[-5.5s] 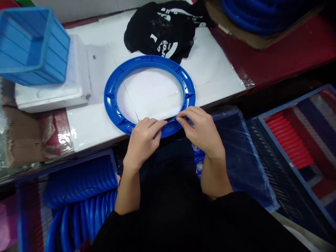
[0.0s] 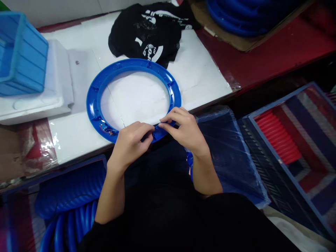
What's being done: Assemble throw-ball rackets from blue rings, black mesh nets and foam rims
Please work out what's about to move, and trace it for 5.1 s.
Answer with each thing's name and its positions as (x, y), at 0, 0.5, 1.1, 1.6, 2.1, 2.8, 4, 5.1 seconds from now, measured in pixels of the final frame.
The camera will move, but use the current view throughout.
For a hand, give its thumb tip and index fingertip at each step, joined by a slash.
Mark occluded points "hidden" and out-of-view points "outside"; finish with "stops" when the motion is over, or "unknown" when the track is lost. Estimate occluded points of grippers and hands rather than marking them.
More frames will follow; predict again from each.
left hand: (149, 132)/(155, 132) (149, 132)/(155, 130) (157, 125)/(159, 127) (155, 127)/(156, 131) (154, 128)/(160, 129) (154, 128)/(159, 129) (161, 123)/(163, 124) (161, 125)/(165, 124)
right hand: (159, 124)/(161, 125) (162, 122)/(161, 125) (167, 121)/(160, 123) (168, 120)/(167, 119) (164, 124)/(164, 128) (166, 118)/(169, 122) (171, 117)/(170, 119) (170, 122)/(166, 124)

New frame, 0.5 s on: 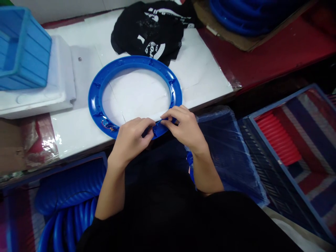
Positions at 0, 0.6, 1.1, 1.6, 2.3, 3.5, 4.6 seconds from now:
left hand: (149, 129)/(155, 126) (158, 122)/(159, 124) (155, 124)/(156, 127) (154, 125)/(161, 126) (154, 125)/(159, 126) (161, 120)/(163, 121) (161, 122)/(165, 122)
right hand: (163, 119)/(161, 122) (168, 118)/(160, 120) (168, 117)/(167, 116) (165, 121)/(164, 125) (166, 115)/(169, 118) (172, 114)/(171, 115) (170, 119)/(166, 121)

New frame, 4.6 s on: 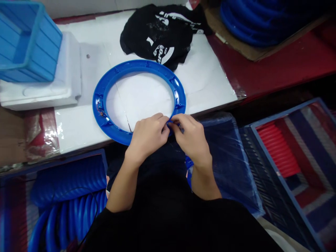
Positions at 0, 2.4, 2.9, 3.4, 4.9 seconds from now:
large blue plastic ring: (139, 104) (158, 87) (149, 87) (138, 91) (135, 103)
right hand: (174, 123)/(169, 124) (168, 110)/(166, 115) (165, 112)/(169, 118) (165, 114)/(169, 120) (167, 118)/(167, 122)

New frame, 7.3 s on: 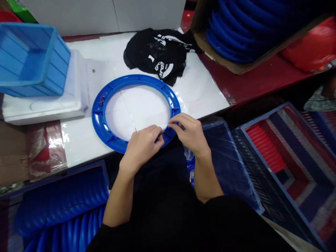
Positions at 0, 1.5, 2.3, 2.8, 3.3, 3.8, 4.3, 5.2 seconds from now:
left hand: (159, 135)/(161, 138) (160, 136)/(161, 140) (165, 133)/(164, 134) (163, 134)/(163, 136) (165, 133)/(167, 131) (163, 137)/(163, 141) (163, 133)/(163, 134) (166, 137)/(166, 141)
right hand: (171, 123)/(169, 126) (173, 123)/(170, 127) (172, 130)/(172, 134) (173, 120)/(173, 124) (174, 128)/(170, 131) (173, 124)/(171, 127) (173, 128)/(174, 132) (176, 123)/(174, 128)

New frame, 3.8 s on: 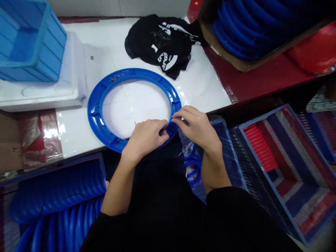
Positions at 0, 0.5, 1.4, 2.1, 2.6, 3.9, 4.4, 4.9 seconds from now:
left hand: (162, 132)/(162, 135) (163, 127)/(162, 129) (166, 132)/(165, 135) (166, 129)/(167, 129) (167, 128)/(167, 130) (169, 126)/(168, 126) (167, 129)/(168, 130) (167, 129)/(167, 132)
right hand: (174, 119)/(172, 122) (173, 123)/(174, 127) (177, 118)/(174, 123) (176, 123)/(176, 127) (181, 121)/(182, 124) (178, 128)/(175, 130) (177, 114)/(179, 118) (181, 118)/(178, 121)

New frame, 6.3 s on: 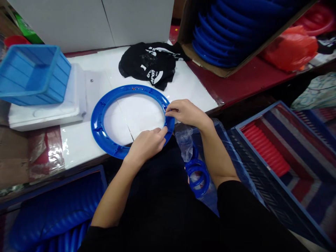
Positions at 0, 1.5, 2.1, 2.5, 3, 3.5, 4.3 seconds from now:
left hand: (161, 137)/(164, 131) (159, 137)/(159, 140) (158, 136)/(160, 140) (160, 136)/(159, 136) stops
right hand: (167, 114)/(167, 117) (170, 133)/(168, 135) (168, 123)/(170, 127) (166, 130)/(168, 138) (167, 124)/(167, 128) (168, 121)/(169, 126) (167, 137)/(166, 140)

